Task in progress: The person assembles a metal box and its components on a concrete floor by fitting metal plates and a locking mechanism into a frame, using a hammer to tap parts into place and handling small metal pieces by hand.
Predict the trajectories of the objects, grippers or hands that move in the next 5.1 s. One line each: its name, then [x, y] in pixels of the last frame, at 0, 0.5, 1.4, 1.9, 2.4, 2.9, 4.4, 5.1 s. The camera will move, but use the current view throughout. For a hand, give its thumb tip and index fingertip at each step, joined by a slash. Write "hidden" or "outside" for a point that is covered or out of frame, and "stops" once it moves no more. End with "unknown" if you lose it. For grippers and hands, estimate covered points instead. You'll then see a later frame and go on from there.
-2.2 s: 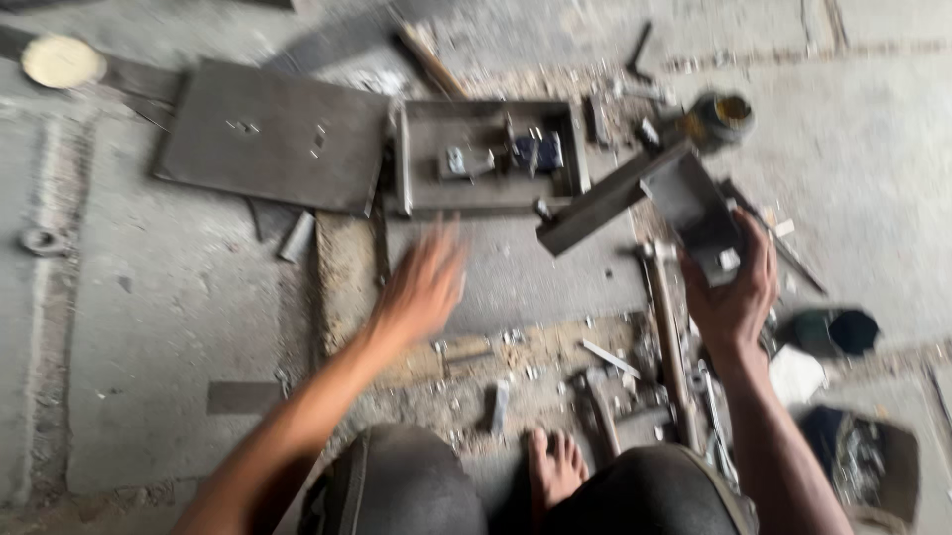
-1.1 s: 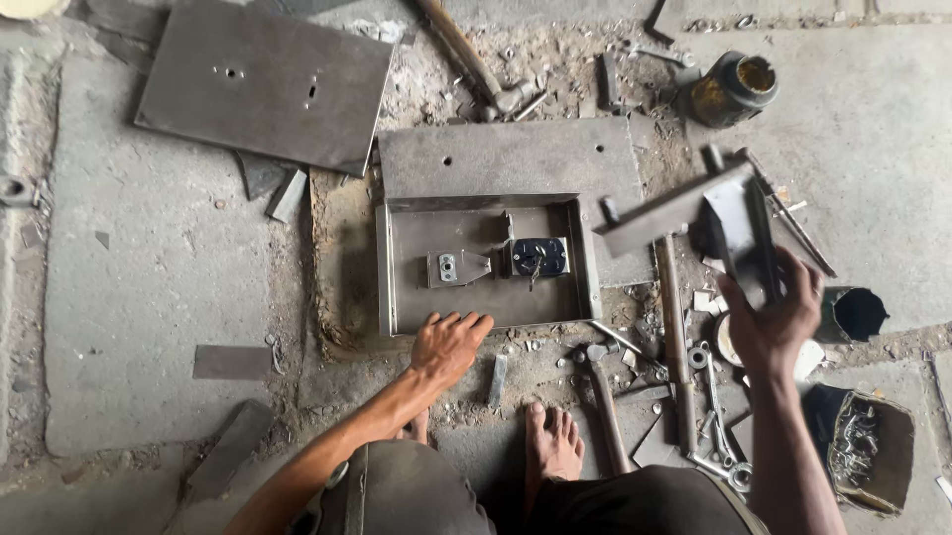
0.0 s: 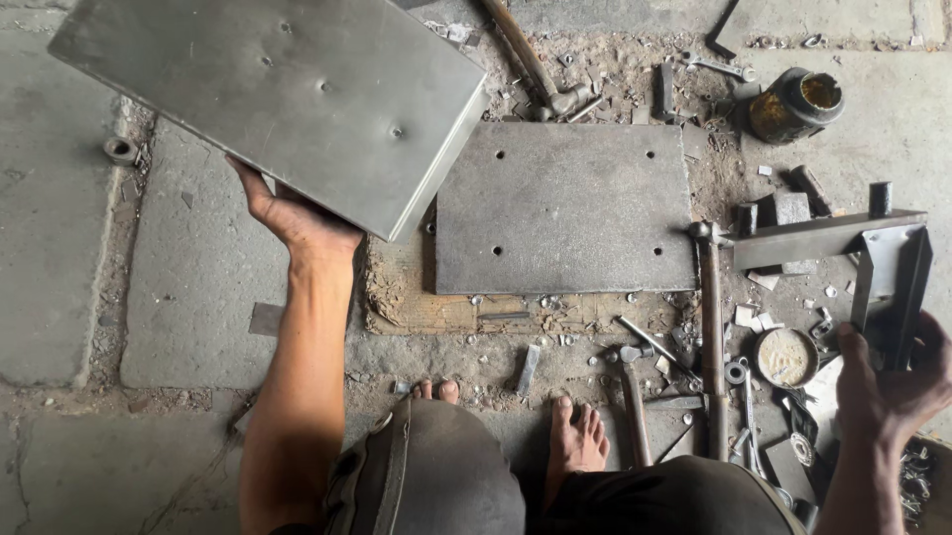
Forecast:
open steel box with lock mechanism: [275, 92] [315, 83] [530, 250] [520, 254] [524, 255] [526, 256] [514, 258] [520, 252]
T-shaped steel sliding bolt bracket: [888, 282] [897, 291] [561, 216] [515, 227] [519, 228] [517, 229] [513, 219] [513, 219]
left hand: [228, 164]/[287, 115] [307, 152]/[329, 149] [475, 359]/[478, 357] [417, 255]/[413, 248] [421, 253]/[417, 250] [422, 254]/[418, 250] [424, 232]/[406, 219] [491, 256]/[473, 239]
right hand: [848, 345]/[892, 331] [866, 354]/[913, 346] [583, 229]/[584, 174] [524, 238]/[518, 188] [505, 231]/[511, 219] [490, 230]/[493, 228] [621, 228]/[616, 223] [609, 223]/[614, 220]

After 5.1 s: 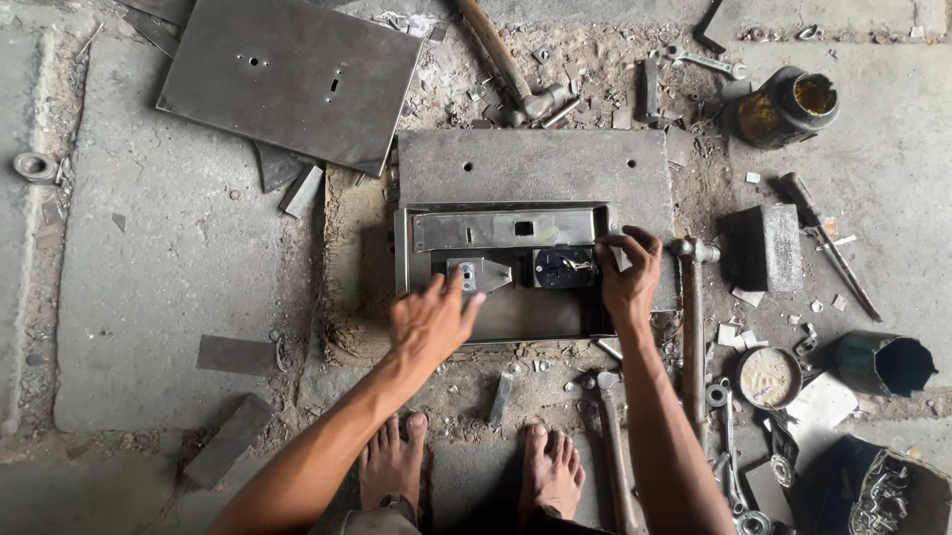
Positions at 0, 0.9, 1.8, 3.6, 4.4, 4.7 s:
small square slotted metal plate: hidden hidden hidden hidden [601, 388] [547, 325]
left hand: [473, 289]/[453, 267] [491, 264]/[470, 289] [499, 264]/[474, 291] unknown
right hand: [600, 246]/[606, 243] [624, 255]/[630, 247] [627, 258]/[639, 249] outside [602, 403]/[605, 378] [557, 358]/[559, 323]

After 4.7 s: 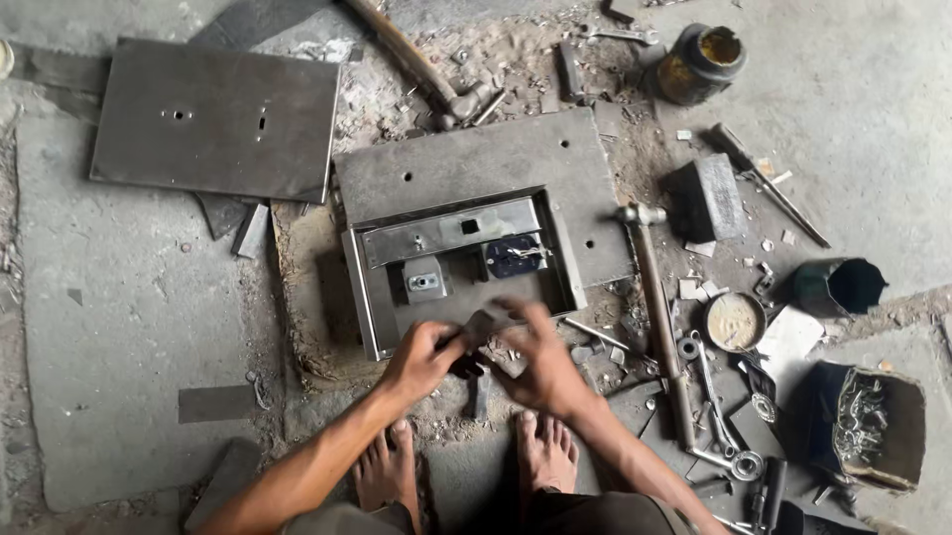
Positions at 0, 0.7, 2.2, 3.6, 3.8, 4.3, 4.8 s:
open steel box with lock mechanism: [464, 273] [467, 282] [467, 283] [484, 282] stops
T-shaped steel sliding bolt bracket: [442, 233] [442, 233] [442, 233] [468, 238] [466, 239] [460, 235] [449, 235]
small square slotted metal plate: [480, 325] [478, 225] [465, 225] [473, 227] stops
left hand: [473, 340]/[471, 350] [353, 272]/[333, 247] [356, 270]/[333, 262] [360, 272]/[356, 263] stops
right hand: [494, 356]/[489, 322] [496, 215]/[503, 205] [508, 227]/[506, 216] [450, 268]/[487, 224] [445, 274]/[487, 228] [439, 285]/[488, 228] [479, 251]/[492, 209]

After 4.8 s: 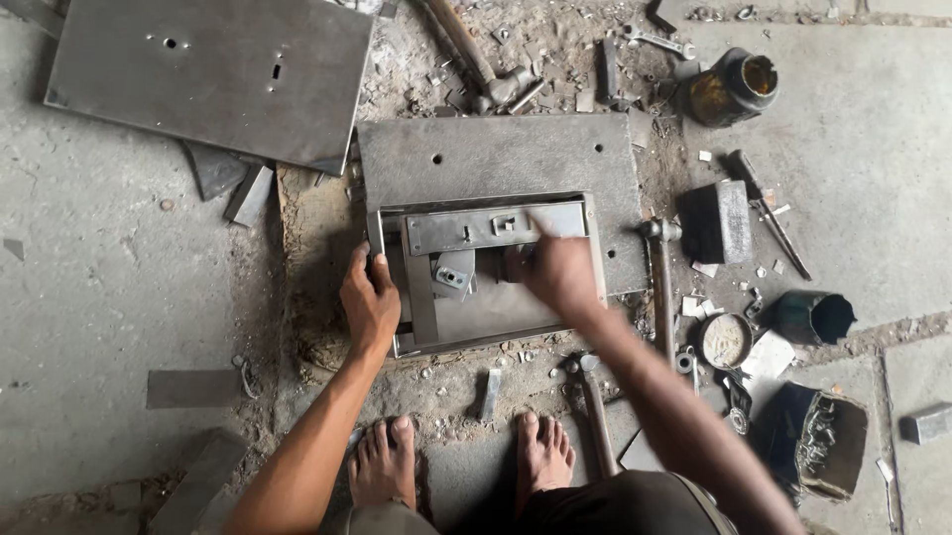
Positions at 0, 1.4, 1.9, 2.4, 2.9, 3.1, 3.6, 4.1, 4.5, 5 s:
left hand: [379, 254]/[372, 243] [387, 261]/[382, 245] [434, 283]/[367, 238] [418, 266]/[355, 219] [412, 260]/[356, 216] [414, 261]/[356, 217] [409, 257]/[356, 215] stops
right hand: [515, 248]/[532, 206] [508, 234]/[492, 203] [532, 189]/[537, 161] [509, 215]/[535, 184] [510, 218]/[541, 185] [511, 219]/[546, 188] [513, 219]/[537, 208] [515, 219]/[533, 189] stops

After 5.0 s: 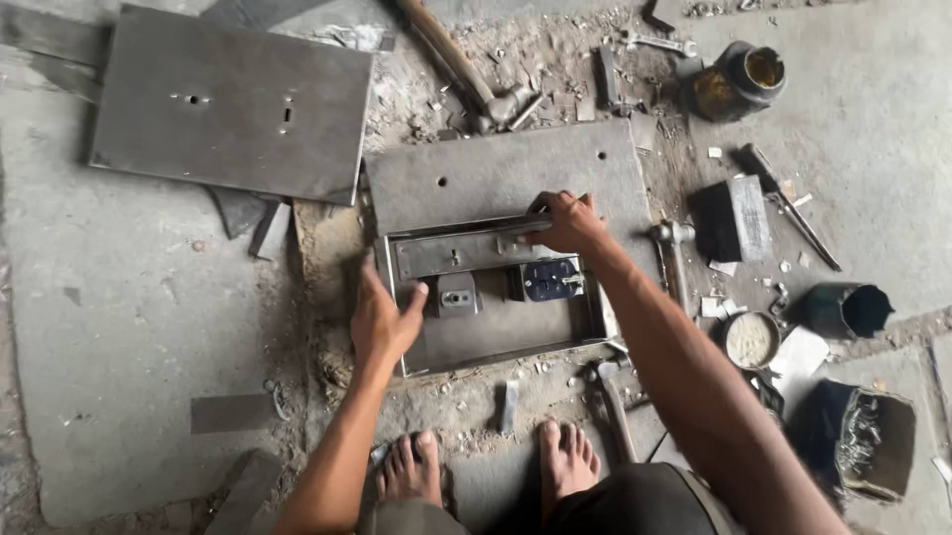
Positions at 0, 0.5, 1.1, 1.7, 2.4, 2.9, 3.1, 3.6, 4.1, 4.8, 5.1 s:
open steel box with lock mechanism: [494, 294] [498, 291] [497, 282] [497, 284] [495, 285] [493, 284] [497, 282] [497, 281] [494, 275] [435, 281] [431, 279]
T-shaped steel sliding bolt bracket: [474, 250] [491, 244] [494, 241] [502, 245] [502, 245] [502, 245] [502, 245] [502, 245] [489, 236] [438, 236] [437, 238]
left hand: [414, 280]/[363, 249] [380, 277]/[374, 260] [413, 283]/[376, 257] [398, 270]/[363, 248] [388, 267]/[371, 255] [387, 266]/[368, 254] [388, 266]/[369, 254] [394, 289]/[373, 276] [388, 275]/[369, 255] [356, 207]/[346, 202] [355, 206]/[348, 201]
right hand: [516, 237]/[529, 205] [508, 242]/[533, 196] [509, 243]/[533, 192] [595, 255]/[608, 241] [603, 256]/[606, 248] [601, 254]/[605, 245] [601, 254]/[603, 244] [598, 254]/[603, 245] [518, 215]/[498, 214] [458, 250]/[454, 241] [457, 251]/[452, 241]

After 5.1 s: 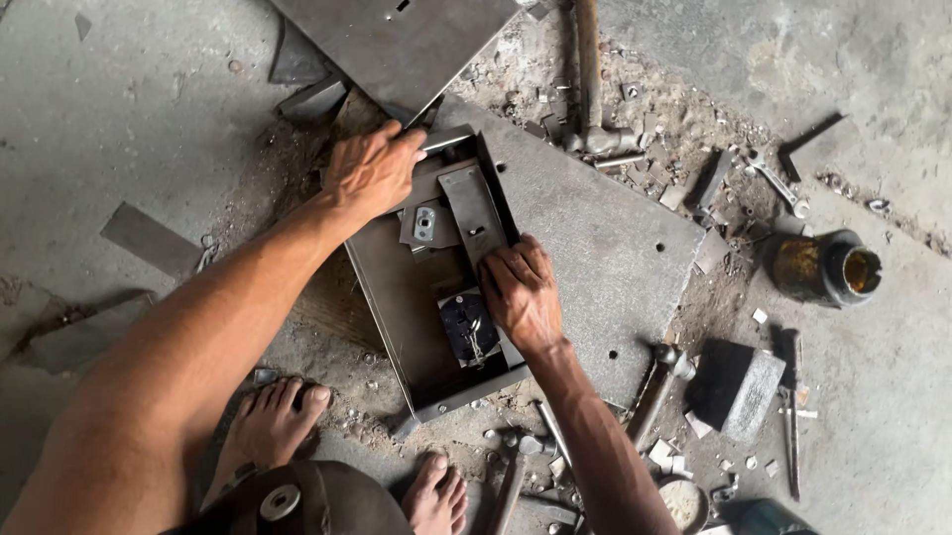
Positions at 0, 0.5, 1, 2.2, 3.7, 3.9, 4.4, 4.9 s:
open steel box with lock mechanism: [439, 275] [442, 274] [436, 273] [484, 299] [496, 309] stops
T-shaped steel sliding bolt bracket: [482, 245] [485, 246] [476, 243] [532, 274] stops
small square slotted metal plate: hidden hidden [493, 277] [553, 280] stops
left hand: [414, 154]/[411, 143] [414, 156]/[410, 146] [422, 167]/[409, 133] [395, 217]/[378, 191] [389, 233]/[369, 212] [385, 242]/[367, 215] [399, 219]/[376, 189] [398, 219]/[384, 201]
right hand: [486, 268]/[488, 255] [491, 270]/[493, 259] [509, 268]/[514, 249] [595, 361]/[614, 342] [621, 353]/[641, 337] [619, 351]/[636, 336] [616, 345]/[616, 336] [630, 355]/[639, 337]

